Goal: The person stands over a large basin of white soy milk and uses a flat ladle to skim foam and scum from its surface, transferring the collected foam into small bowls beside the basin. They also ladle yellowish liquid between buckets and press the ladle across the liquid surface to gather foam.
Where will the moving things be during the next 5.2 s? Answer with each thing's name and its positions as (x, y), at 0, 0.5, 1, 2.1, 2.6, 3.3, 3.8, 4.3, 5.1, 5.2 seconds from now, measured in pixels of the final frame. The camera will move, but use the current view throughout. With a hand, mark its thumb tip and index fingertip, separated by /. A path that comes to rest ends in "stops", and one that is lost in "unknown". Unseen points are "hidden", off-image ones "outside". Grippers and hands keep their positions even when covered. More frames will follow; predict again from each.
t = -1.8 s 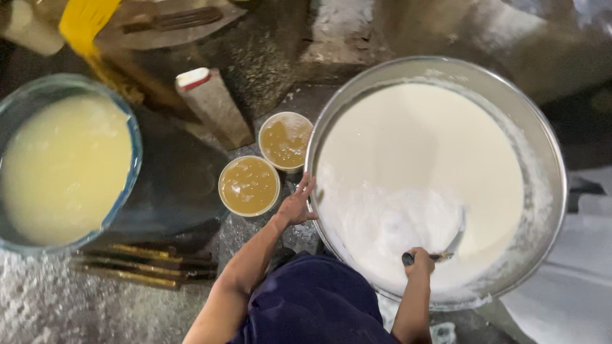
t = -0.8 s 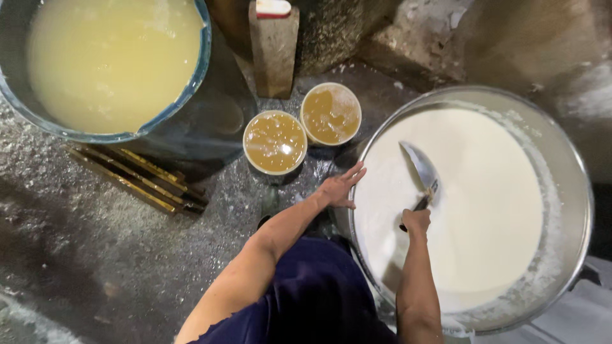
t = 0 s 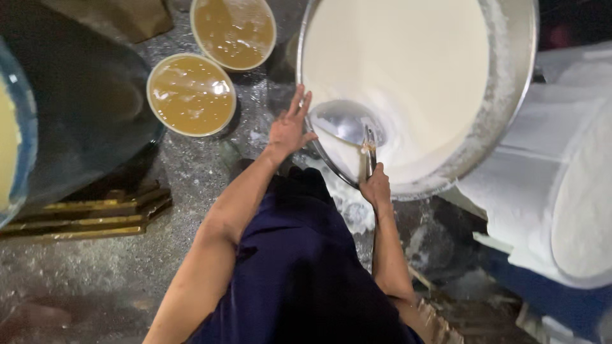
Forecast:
wide shallow metal ladle with a short handle: (350, 128) (379, 177) (451, 219) (450, 141) (420, 162) (418, 101) (389, 60) (351, 88) (381, 173) (387, 178)
right hand: (363, 177)/(376, 169) (396, 227)/(409, 218) (480, 297)/(500, 279) (420, 153)/(423, 158) (393, 158)/(393, 160) (391, 115)/(393, 122) (370, 95)/(389, 89) (347, 135)/(358, 123) (391, 218)/(394, 214) (403, 227)/(405, 222)

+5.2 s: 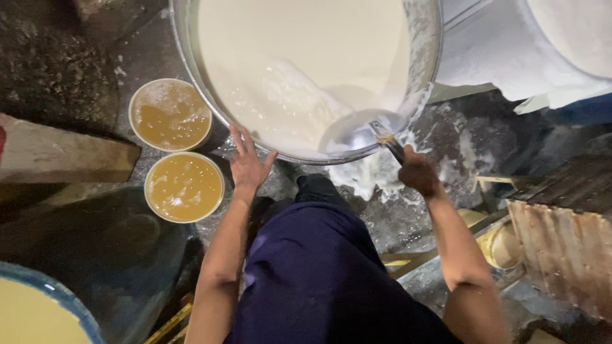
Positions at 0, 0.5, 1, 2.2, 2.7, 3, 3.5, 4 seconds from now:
wide shallow metal ladle with a short handle: (363, 132) (444, 122) (465, 66) (381, 89) (343, 51) (306, 34) (263, 60) (282, 98)
right hand: (407, 161)/(406, 155) (526, 161)/(522, 144) (533, 113)/(541, 108) (355, 109)/(356, 112) (328, 84)/(331, 89) (304, 73)/(319, 65) (282, 95)/(289, 78) (313, 133)/(313, 118)

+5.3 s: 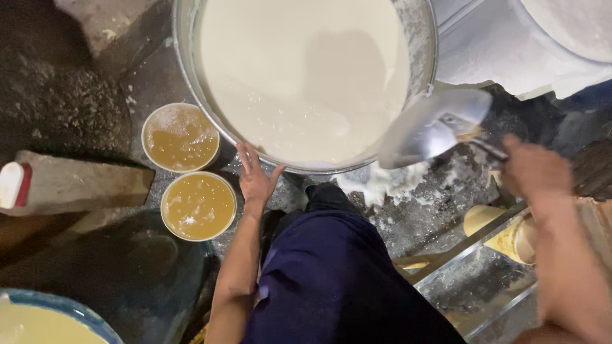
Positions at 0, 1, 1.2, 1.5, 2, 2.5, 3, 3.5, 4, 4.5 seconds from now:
wide shallow metal ladle with a short handle: (438, 128) (383, 31) (383, 55) (377, 72) (356, 100) (312, 97) (279, 62) outside (269, 27) (242, 44)
left hand: (284, 166)/(244, 143) (281, 164)/(242, 141) (282, 164)/(241, 140) (281, 163)/(240, 141) (281, 164)/(240, 143) (281, 163)/(240, 142) (278, 168)/(238, 146) (278, 173)/(236, 156) (278, 179)/(233, 158) (275, 175)/(229, 147)
right hand: (515, 167)/(513, 154) (384, 78)/(398, 70) (371, 86)/(385, 85) (363, 104)/(372, 107) (345, 133)/(349, 138) (313, 139)/(326, 136) (317, 119)/(321, 114) (318, 29)/(328, 14) (275, 36)/(276, 32) (267, 70)/(270, 60)

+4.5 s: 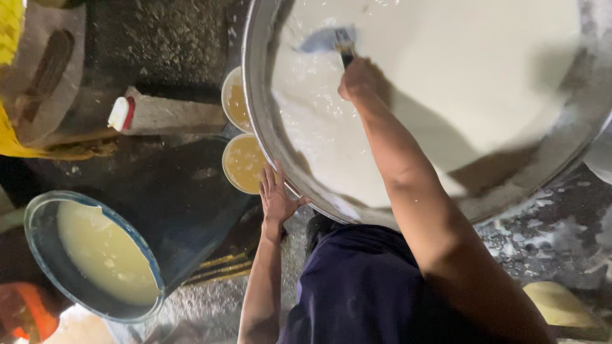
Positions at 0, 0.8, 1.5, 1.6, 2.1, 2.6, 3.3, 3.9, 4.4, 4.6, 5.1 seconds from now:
wide shallow metal ladle with a short handle: (331, 41) (454, 145) (490, 92) (456, 72) (370, 13) (332, 48) (448, 124) (458, 86) (165, 82) (82, 141) (2, 210)
left hand: (308, 200)/(274, 159) (300, 136)/(265, 113) (293, 141)/(263, 122) (292, 140)/(261, 121) (289, 137)/(260, 119) (289, 140)/(257, 118) (290, 154)/(265, 132) (290, 154)/(264, 132) (239, 246)/(226, 250) (211, 276)/(209, 283) (151, 297)/(160, 308)
right hand: (348, 82)/(359, 66) (453, 195)/(475, 186) (454, 113)/(489, 94) (438, 72)/(465, 52) (365, 27)/(381, 6) (354, 89)/(367, 74) (455, 171)/(472, 160) (513, 207)/(518, 193) (238, 154)/(237, 148) (169, 186)/(168, 183) (92, 217)/(88, 211)

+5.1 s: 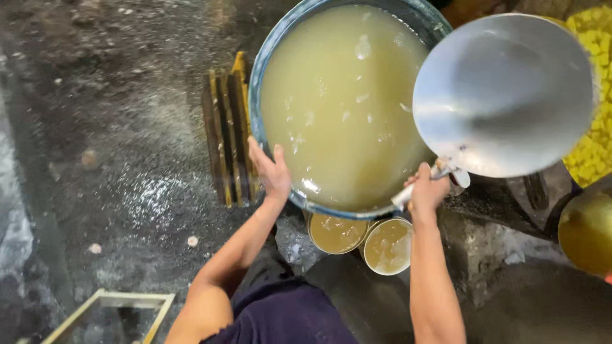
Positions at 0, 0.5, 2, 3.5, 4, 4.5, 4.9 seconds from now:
wide shallow metal ladle with a short handle: (501, 99) (354, 128) outside outside (535, 295) (418, 116) (342, 129)
left hand: (278, 149)/(248, 139) (281, 162)/(250, 150) (373, 326)/(387, 306) (398, 332)/(411, 315) (323, 194)/(316, 175) (298, 167)/(267, 146) (290, 171)/(265, 150)
right hand: (422, 164)/(430, 165) (351, 188)/(354, 189) outside outside (455, 306)/(459, 306) (385, 168)/(393, 167) (337, 191)/(340, 194)

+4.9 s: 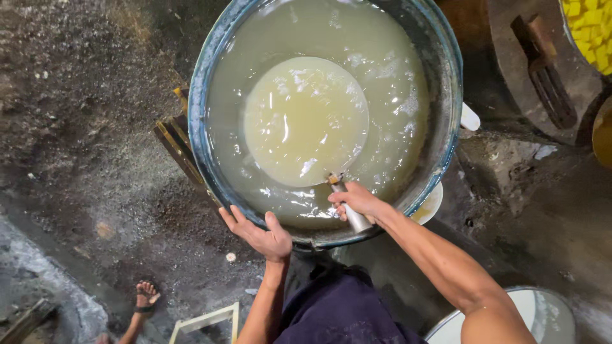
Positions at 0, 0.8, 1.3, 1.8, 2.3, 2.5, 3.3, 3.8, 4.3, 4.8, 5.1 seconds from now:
wide shallow metal ladle with a short handle: (308, 125) (442, 231) (481, 316) (475, 316) (483, 335) (495, 341) (495, 211) (495, 42) (324, 110) (324, 123) (412, 177)
left hand: (267, 215)/(230, 207) (246, 193)/(205, 184) (396, 279)/(406, 264) (414, 296)/(430, 277) (410, 293)/(428, 273) (422, 290)/(431, 268) (348, 228)/(341, 215) (267, 174)/(220, 176) (271, 198)/(228, 193) (260, 205)/(216, 194) (234, 186)/(200, 181)
right hand: (330, 198)/(334, 198) (421, 310)/(422, 310) outside (439, 328)/(438, 330) outside (455, 334)/(456, 336) (511, 270)/(518, 266) (426, 132)/(439, 121) (339, 177)/(343, 176) (342, 211)/(346, 210) (402, 267)/(403, 268)

